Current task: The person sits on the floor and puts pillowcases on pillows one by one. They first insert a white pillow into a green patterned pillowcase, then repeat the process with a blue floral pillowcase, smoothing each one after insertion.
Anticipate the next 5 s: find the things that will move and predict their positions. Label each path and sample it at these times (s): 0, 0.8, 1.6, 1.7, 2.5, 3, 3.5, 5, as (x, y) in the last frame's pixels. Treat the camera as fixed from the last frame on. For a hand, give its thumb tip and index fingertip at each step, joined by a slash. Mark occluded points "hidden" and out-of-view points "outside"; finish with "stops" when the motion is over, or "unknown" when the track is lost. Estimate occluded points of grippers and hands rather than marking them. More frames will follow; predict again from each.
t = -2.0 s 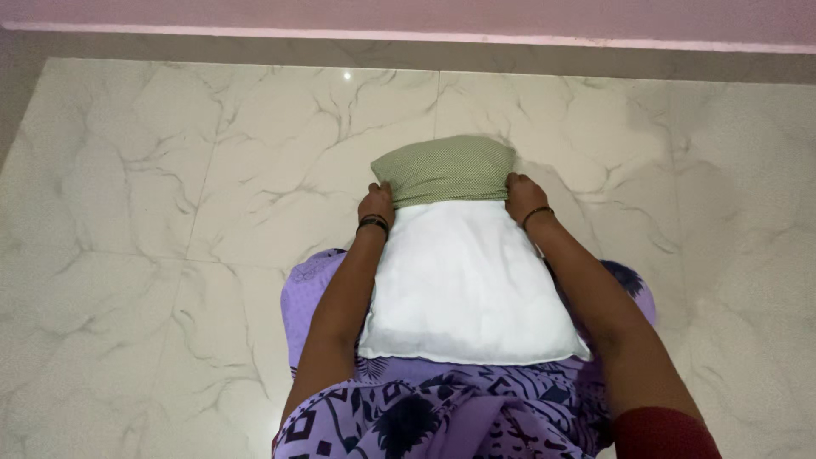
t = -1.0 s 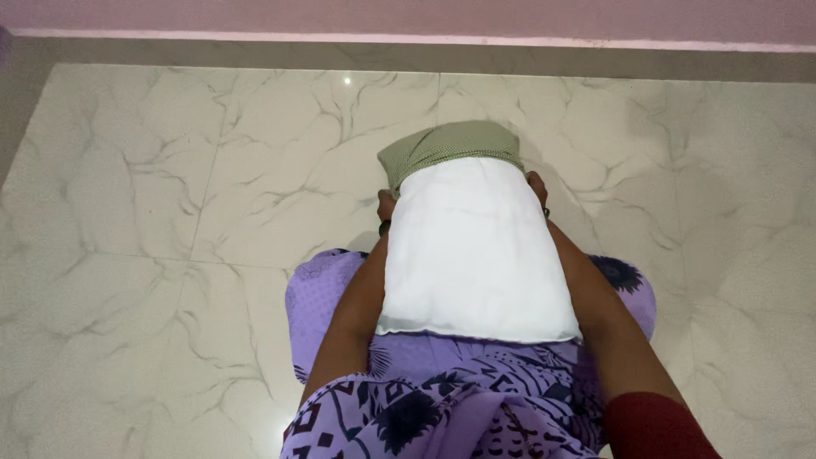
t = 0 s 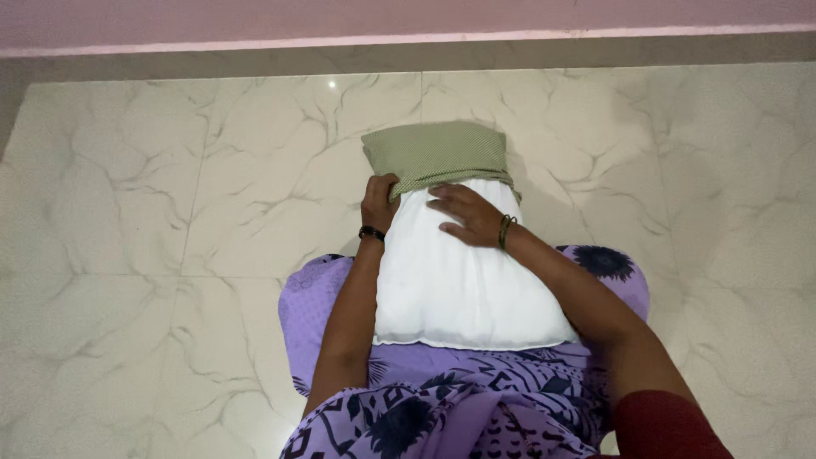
green patterned pillowcase: (436, 153) (437, 164) (431, 162) (430, 163) (439, 146) (441, 144) (442, 157) (456, 146)
white pillow: (462, 259) (460, 268) (442, 267) (439, 268) (453, 241) (458, 242) (461, 258) (483, 232)
left hand: (397, 194)/(394, 179) (417, 222)/(411, 216) (374, 215)/(375, 200) (370, 222)/(374, 203) (382, 203)/(383, 192) (504, 222)/(498, 185) (446, 202)/(441, 196) (405, 201)/(404, 185)
right hand: (446, 227)/(434, 205) (487, 192)/(503, 175) (502, 201)/(489, 195) (497, 191)/(487, 198) (523, 175)/(518, 161) (507, 180)/(502, 168) (509, 221)/(509, 202) (416, 285)/(403, 241)

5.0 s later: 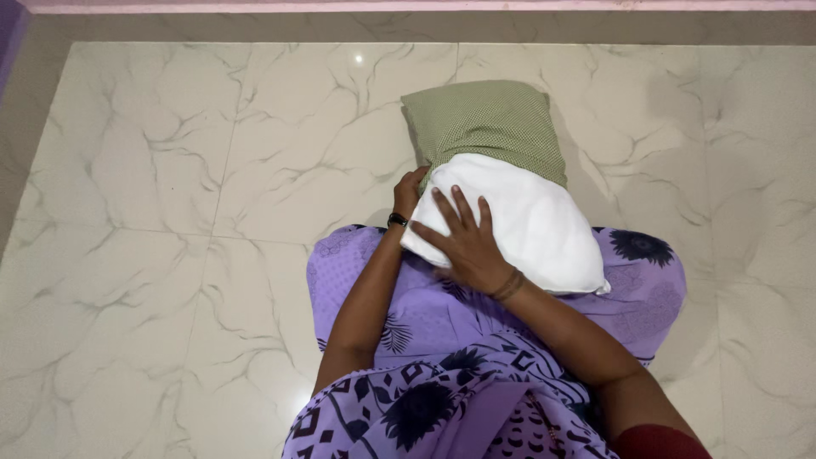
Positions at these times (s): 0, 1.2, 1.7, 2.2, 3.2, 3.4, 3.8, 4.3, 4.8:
green patterned pillowcase: (485, 126) (477, 114) (471, 98) (473, 109) (466, 112) (472, 109) stops
white pillow: (507, 217) (506, 205) (503, 191) (480, 206) (499, 192) (506, 190) (511, 171) (513, 172) (508, 195)
left hand: (428, 181)/(428, 164) (452, 227)/(468, 182) (485, 139)/(493, 127) (561, 168)/(558, 162) (484, 189)/(500, 153) (490, 192)/(503, 154) (488, 173)/(493, 146) (494, 168)/(494, 145) (486, 191)/(498, 157)
right hand: (437, 266)/(426, 221) (532, 196)/(557, 174) (519, 188)/(560, 169) (510, 183)/(517, 170) (540, 211)/(553, 214) (549, 192)/(556, 182) (539, 171)/(542, 181) (495, 228)/(488, 213) (506, 231)/(501, 225)

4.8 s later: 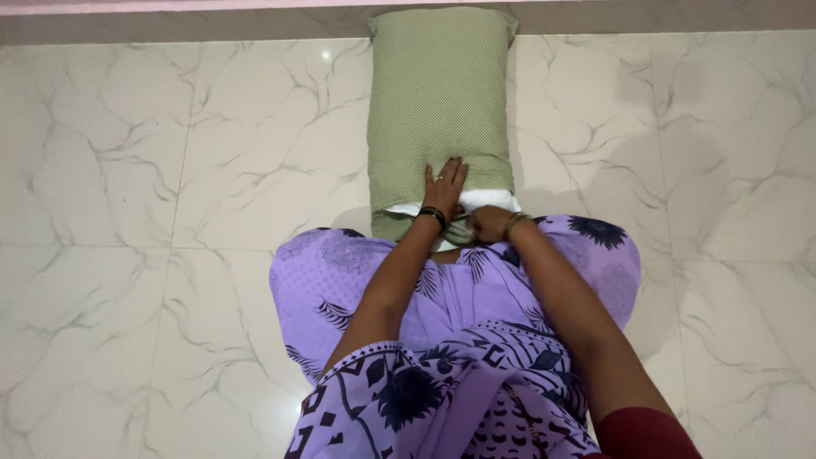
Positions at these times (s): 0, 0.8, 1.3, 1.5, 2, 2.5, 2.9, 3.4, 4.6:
green patterned pillowcase: (441, 116) (449, 131) (451, 130) (449, 130) (449, 128) (456, 131) (458, 130) (445, 136) (446, 149)
white pillow: (477, 200) (462, 206) hidden hidden hidden hidden hidden (547, 155) (544, 118)
left hand: (456, 197)/(465, 163) (397, 228)/(397, 218) (388, 208)/(386, 202) (385, 215)/(374, 200) (387, 232)/(378, 201) (406, 231)/(389, 208) (408, 198)/(383, 191) (476, 234)/(476, 229) (391, 140)/(368, 118)
right hand: (477, 236)/(473, 230) (538, 206)/(536, 196) (526, 186)/(526, 182) (520, 199)/(524, 183) (540, 209)/(530, 177) (550, 189)/(538, 184) (541, 168)/(553, 156) (508, 146)/(513, 104) (432, 137)/(441, 109)

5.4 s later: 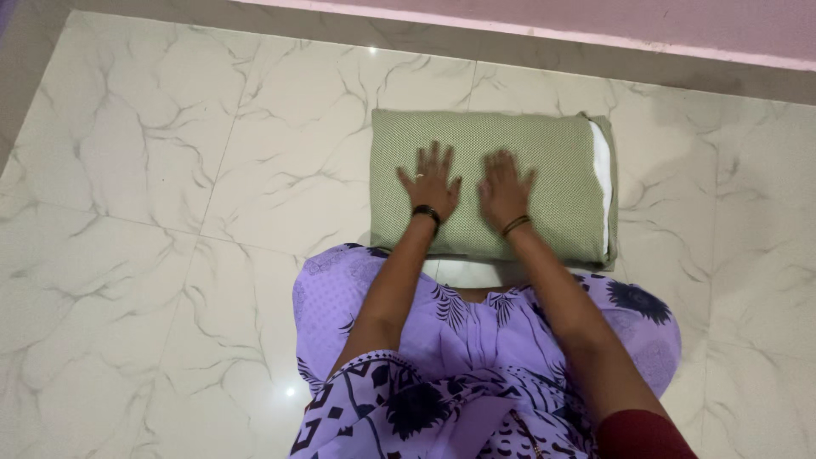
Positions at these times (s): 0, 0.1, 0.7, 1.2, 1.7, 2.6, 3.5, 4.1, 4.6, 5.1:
green patterned pillowcase: (491, 187) (492, 184) (490, 188) (492, 184) (490, 168) (494, 135) (490, 174) (485, 170) (492, 178) (486, 181)
white pillow: (602, 175) (602, 172) (603, 180) (606, 175) (601, 160) (637, 116) hidden hidden hidden hidden
left hand: (454, 178)/(441, 147) (458, 181)/(452, 150) (406, 180)/(382, 159) (481, 203)/(477, 169) (452, 147)/(421, 117) (365, 132)/(360, 116) (475, 173)/(456, 135) (466, 172)/(451, 137) (463, 171)/(448, 138) (472, 183)/(449, 142)
right hand: (486, 183)/(494, 155) (466, 195)/(467, 166) (530, 183)/(558, 164) (487, 189)/(498, 161) (509, 169)/(535, 146) (599, 144)/(618, 128) (498, 169)/(509, 142) (604, 203)/(617, 213) (627, 248)/(638, 247) (598, 202)/(604, 204)

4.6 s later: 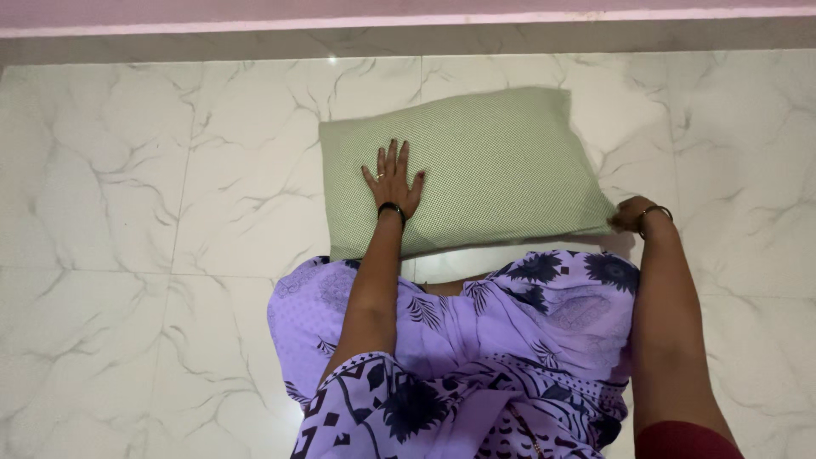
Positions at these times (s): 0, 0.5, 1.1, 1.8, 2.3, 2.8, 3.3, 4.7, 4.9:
green patterned pillowcase: (458, 175) (453, 179) (451, 178) (445, 177) (449, 187) (447, 193) (451, 188) (464, 175) (462, 177)
left hand: (426, 174)/(406, 143) (437, 184)/(407, 147) (436, 184)/(407, 145) (438, 183)/(412, 145) (439, 138)/(419, 103) (436, 157)/(426, 135) (397, 143)/(372, 122) (412, 186)/(399, 159) (412, 189)/(398, 161)
right hand: (601, 223)/(612, 220) (566, 183)/(572, 183) (565, 172)/(572, 169) (546, 75)/(572, 49) (440, 160)/(448, 131) (482, 129)/(499, 104) (484, 142)/(501, 125) (423, 188)/(427, 158) (432, 170)/(441, 138)

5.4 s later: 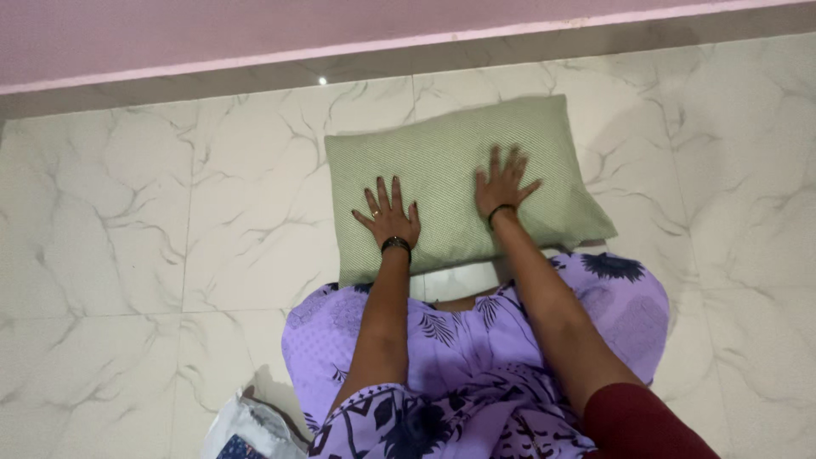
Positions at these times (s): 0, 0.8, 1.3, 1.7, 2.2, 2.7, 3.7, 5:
green patterned pillowcase: (462, 189) (467, 199) (459, 215) (464, 207) (461, 203) (528, 203) (783, 422) (761, 426)
blue floral pillowcase: (240, 450) (240, 450) (240, 450) (240, 450) (240, 450) (240, 450) (240, 450) outside
white pillow: (252, 426) (252, 426) (252, 426) (252, 426) (252, 426) (252, 426) (252, 426) (224, 355)
left hand: (412, 204)/(394, 178) (389, 199)/(354, 180) (403, 224)/(370, 206) (400, 224)/(373, 205) (401, 221)/(356, 217) (401, 224)/(387, 214) (410, 256)/(403, 239) (264, 299)/(239, 295)
right hand: (482, 169)/(502, 145) (503, 164)/(527, 140) (452, 178)/(471, 143) (434, 214)/(432, 184) (520, 179)/(572, 163) (613, 194)/(651, 198) (764, 457)/outside (533, 255)/(529, 253)

